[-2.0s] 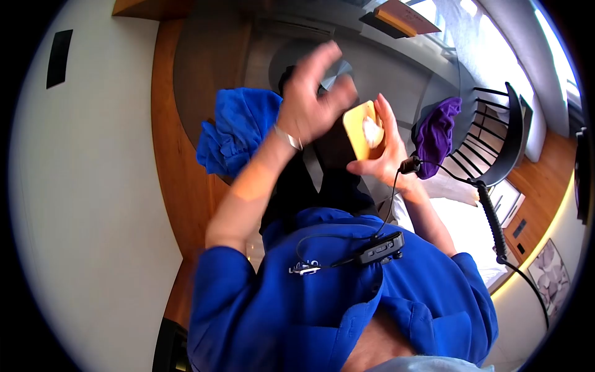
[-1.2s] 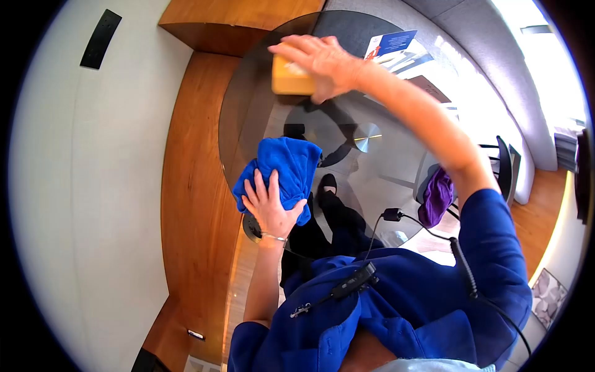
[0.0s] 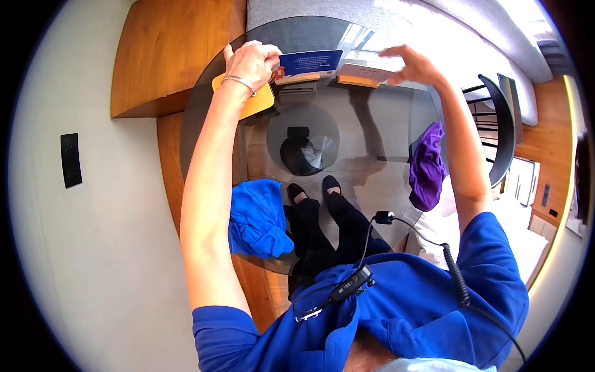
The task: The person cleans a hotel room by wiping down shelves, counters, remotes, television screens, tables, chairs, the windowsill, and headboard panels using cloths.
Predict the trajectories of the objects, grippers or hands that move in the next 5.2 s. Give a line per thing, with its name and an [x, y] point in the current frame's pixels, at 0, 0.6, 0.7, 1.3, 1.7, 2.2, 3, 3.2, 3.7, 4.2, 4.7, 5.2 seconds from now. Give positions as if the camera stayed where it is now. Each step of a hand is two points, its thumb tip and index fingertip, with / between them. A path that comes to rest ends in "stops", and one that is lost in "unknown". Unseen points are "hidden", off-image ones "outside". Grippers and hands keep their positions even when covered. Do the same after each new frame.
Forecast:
blue cloth: [258, 219] [258, 219] [248, 219] [208, 197] [352, 226] [436, 112] [415, 99] [417, 101] [356, 272] [496, 189] [459, 226] [455, 220]
purple cloth: [427, 167] [427, 167] [417, 171] [293, 258] [433, 204] [453, 160] [455, 115] [455, 150] [530, 159] [504, 99] [492, 134] [514, 162]
pale card in wooden stand: [369, 71] [377, 60] stops
black spindle-back chair: [474, 130] [474, 130] [474, 130] [474, 130] [474, 130] [474, 130] [474, 130] [474, 130] [474, 130] [480, 138] [444, 163] [417, 168]
left hand: [273, 58]/[275, 58] [279, 221]/[255, 196] [247, 209]/[231, 197] [202, 195]/[188, 189] [384, 241]/[385, 234] [439, 108]/[443, 99] [425, 87]/[422, 77] [434, 88]/[429, 77] [366, 280]/[363, 279] [489, 182]/[486, 181] [462, 219]/[459, 218] [457, 225]/[456, 225]
right hand: [394, 83]/[385, 55] [415, 169]/[432, 139] [409, 165]/[425, 143] [292, 266]/[283, 262] [441, 202]/[437, 200] [444, 145]/[441, 132] [459, 120]/[457, 115] [449, 166]/[449, 163] [533, 145]/[527, 130] [497, 92]/[490, 84] [483, 123]/[475, 118] [505, 151]/[496, 154]

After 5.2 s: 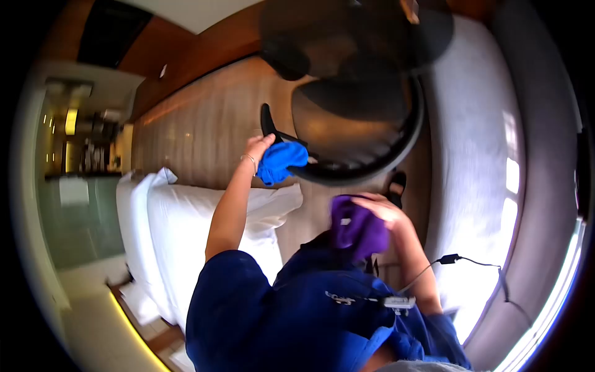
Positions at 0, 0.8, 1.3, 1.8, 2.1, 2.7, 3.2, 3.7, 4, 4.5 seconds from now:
blue cloth: [281, 161] [490, 99] [555, 79] [500, 32] [484, 30] outside outside outside outside [522, 16]
purple cloth: [358, 228] hidden hidden [526, 40] [482, 21] outside outside outside [518, 13] [541, 53]
black spindle-back chair: [349, 126] [426, 4] [426, 4] [426, 4] [426, 4] [426, 4] hidden hidden hidden hidden
left hand: [279, 138]/[276, 145] [494, 71]/[493, 78] [559, 78]/[552, 80] [499, 25]/[498, 31] [481, 22]/[483, 35] outside outside outside outside [518, 7]/[517, 9]

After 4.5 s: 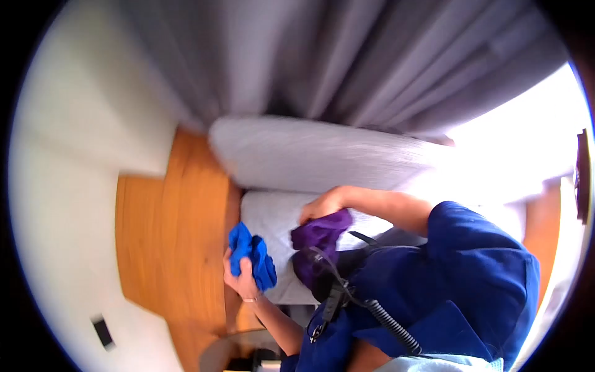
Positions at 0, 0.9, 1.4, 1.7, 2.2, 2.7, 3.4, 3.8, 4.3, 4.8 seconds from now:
blue cloth: [252, 255] [379, 103] [171, 144] [165, 121] [160, 99] [262, 134] [510, 132] [521, 127] [520, 126] [520, 142]
purple cloth: [318, 242] [411, 134] [354, 88] [489, 150] [448, 147] [399, 144] [495, 138] [468, 93] [511, 137] [511, 137]
white sheer curtain: hidden outside [136, 125] [163, 112] [321, 104] [203, 95] [476, 83] [503, 69] outside [521, 44]
dark gray curtain: [344, 60] outside [46, 148] [64, 107] hidden hidden hidden hidden hidden hidden
left hand: [242, 264]/[237, 256] [352, 54]/[336, 71] [150, 95]/[142, 116] [145, 74]/[134, 86] [121, 68]/[117, 67] [251, 98]/[231, 109] [508, 114]/[500, 113] [518, 112]/[514, 112] [518, 113]/[516, 110] unknown
right hand: [327, 228]/[323, 228] [460, 105]/[444, 92] [436, 80]/[428, 73] [477, 129]/[475, 128] [238, 141]/[232, 131] [434, 134]/[426, 121] [520, 121]/[518, 115] [500, 98]/[500, 94] [555, 88]/[547, 65] unknown

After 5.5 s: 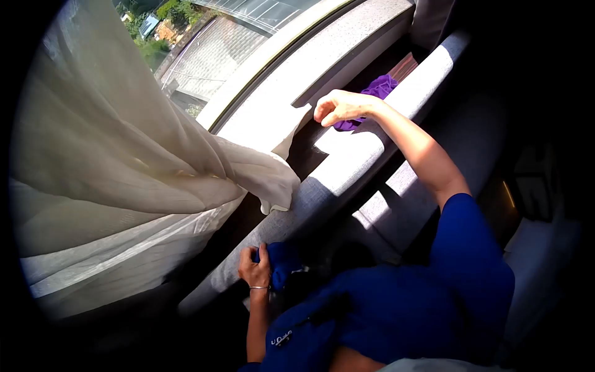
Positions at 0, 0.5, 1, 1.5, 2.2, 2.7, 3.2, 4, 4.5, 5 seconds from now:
blue cloth: [281, 263] [276, 256] [275, 257] [281, 263] [408, 273] [418, 229] [389, 256] stops
purple cloth: [370, 98] [376, 98] [358, 98] [441, 290] [431, 233] [447, 255] [445, 203] [456, 227] [455, 222] [475, 247]
left hand: [264, 239]/[257, 246] [263, 239]/[256, 246] [263, 237]/[256, 241] [275, 245]/[271, 245] [408, 260]/[416, 253] [419, 221]/[416, 219] [393, 252]/[382, 236] stops
right hand: [344, 117]/[341, 106] [365, 98]/[363, 85] [399, 89]/[394, 76] [439, 296]/[441, 286] [423, 222]/[431, 217] [431, 251]/[437, 250] [432, 196]/[433, 193] [451, 225]/[456, 222] [447, 214]/[454, 210] [488, 243]/[484, 237]

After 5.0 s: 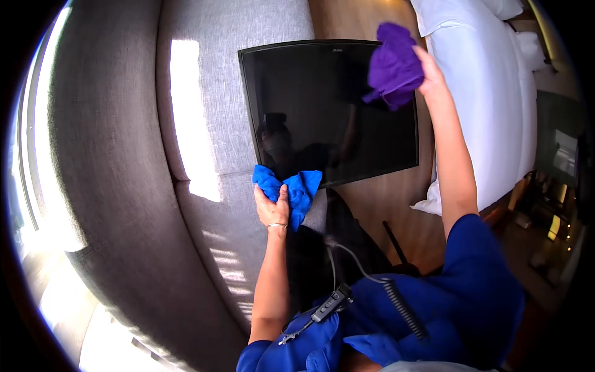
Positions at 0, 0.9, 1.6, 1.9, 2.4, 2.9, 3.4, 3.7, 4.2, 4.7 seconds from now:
blue cloth: [290, 193] [293, 194] [257, 215] [300, 109] [402, 117] [353, 157] [387, 160] [373, 205] [439, 165] [307, 17]
purple cloth: [394, 67] [284, 53] [346, 147] [412, 127] [418, 160] [434, 165] [429, 130] [432, 174] [466, 31] hidden
black glass-topped side table: [333, 112] [333, 112] [333, 112] [333, 112] [333, 112] [333, 112] [334, 106] [338, 143] [319, 191] [319, 191]
left hand: [284, 183]/[257, 180] [285, 183]/[257, 180] [247, 183]/[239, 174] [293, 93]/[267, 77] [410, 147]/[417, 134] [376, 178]/[381, 164] [362, 159]/[366, 157] [365, 216]/[359, 211] [428, 154]/[422, 157] outside/[249, 6]
right hand: [409, 43]/[394, 41] [296, 53]/[295, 38] [374, 152]/[377, 140] [407, 137]/[421, 126] [418, 163]/[424, 147] [427, 156]/[424, 136] [411, 116]/[414, 109] [415, 177]/[411, 165] [458, 8]/[447, 19] unknown

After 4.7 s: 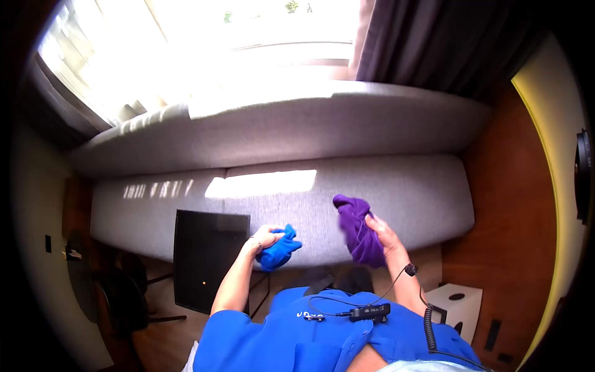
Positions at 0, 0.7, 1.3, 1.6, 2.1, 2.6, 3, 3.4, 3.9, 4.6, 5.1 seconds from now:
blue cloth: [279, 248] [292, 103] [289, 104] [299, 96] [289, 112] [291, 103] [317, 83] [327, 66] [347, 36] hidden hidden
purple cloth: [360, 230] [343, 59] [445, 72] [419, 62] [319, 113] hidden hidden hidden hidden hidden hidden
white sheer curtain: [364, 37] [364, 37] [364, 37] [364, 37] [364, 37] [364, 37] [364, 37] outside outside outside outside
left hand: [290, 228]/[290, 222] [285, 87]/[275, 93] [283, 89]/[273, 95] [295, 81]/[289, 87] [285, 92]/[269, 93] [286, 89]/[274, 92] [323, 75]/[317, 80] [427, 27]/[421, 25] [354, 5]/[351, 11] [64, 133]/[69, 137] [141, 94]/[140, 99]
right hand: [369, 207]/[357, 199] [367, 61]/[364, 52] [450, 81]/[457, 78] [416, 74]/[415, 67] [320, 111]/[311, 107] [439, 111]/[434, 107] [447, 101]/[443, 94] [421, 93]/[415, 84] [411, 55]/[420, 49] [446, 61]/[450, 66] [479, 82]/[485, 86]

